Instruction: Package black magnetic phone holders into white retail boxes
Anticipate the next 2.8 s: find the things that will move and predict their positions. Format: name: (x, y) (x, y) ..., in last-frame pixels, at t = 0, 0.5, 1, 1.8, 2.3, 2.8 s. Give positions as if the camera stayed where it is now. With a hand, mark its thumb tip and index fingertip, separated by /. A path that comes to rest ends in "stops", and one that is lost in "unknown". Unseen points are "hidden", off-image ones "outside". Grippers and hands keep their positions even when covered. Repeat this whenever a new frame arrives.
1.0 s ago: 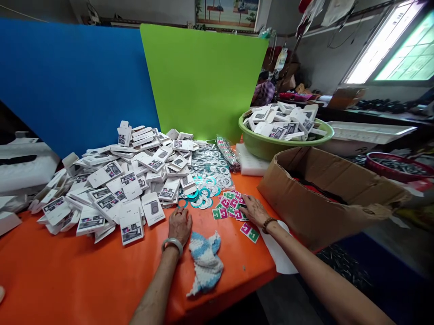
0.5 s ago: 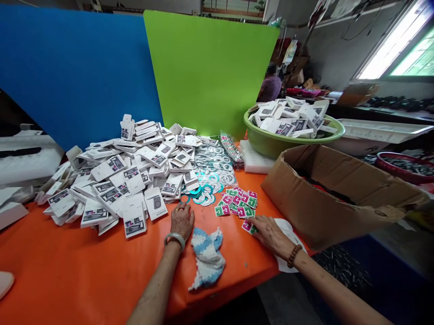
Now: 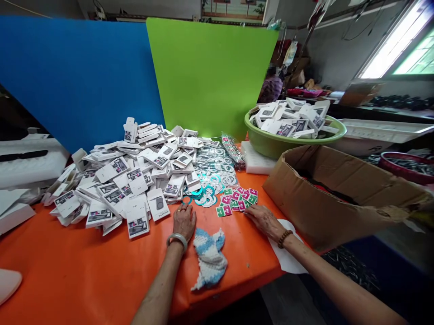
blue and white knitted cloth: (210, 258) (210, 258) (210, 258) (206, 268) (175, 250) (185, 246)
white foam sheet: (290, 250) (277, 239) (279, 225) stops
left hand: (194, 211)/(193, 206) (194, 212)/(194, 207) (194, 211)/(194, 208) (187, 229)/(187, 224) (180, 235)/(190, 248) (176, 227)/(186, 243)
right hand: (250, 213)/(246, 215) (271, 241)/(272, 226) (255, 217)/(254, 207) (211, 256)/(202, 251) (182, 243)/(178, 258) (188, 274)/(182, 244)

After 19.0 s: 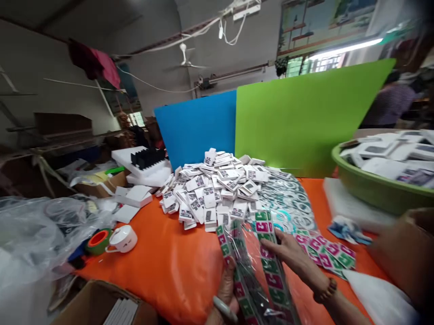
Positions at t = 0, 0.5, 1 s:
clear plastic bag of sticker strips: (250, 275) (239, 276) (230, 276)
stack of long pink and green sticker strips: (271, 266) (336, 226) (288, 283)
right hand: (263, 238)/(271, 245) (348, 202)/(355, 207) (266, 250)/(261, 245)

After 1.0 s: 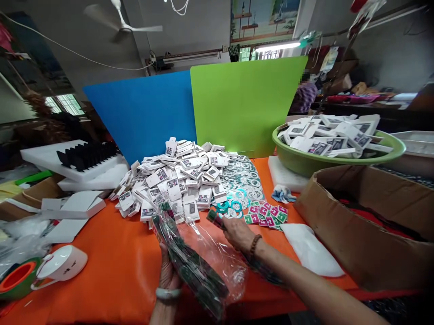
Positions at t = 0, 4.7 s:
stack of long pink and green sticker strips: (244, 248) (250, 257)
left hand: (168, 241)/(176, 236) (228, 250)/(231, 231)
right hand: (226, 227)/(223, 224) (294, 263)/(287, 241)

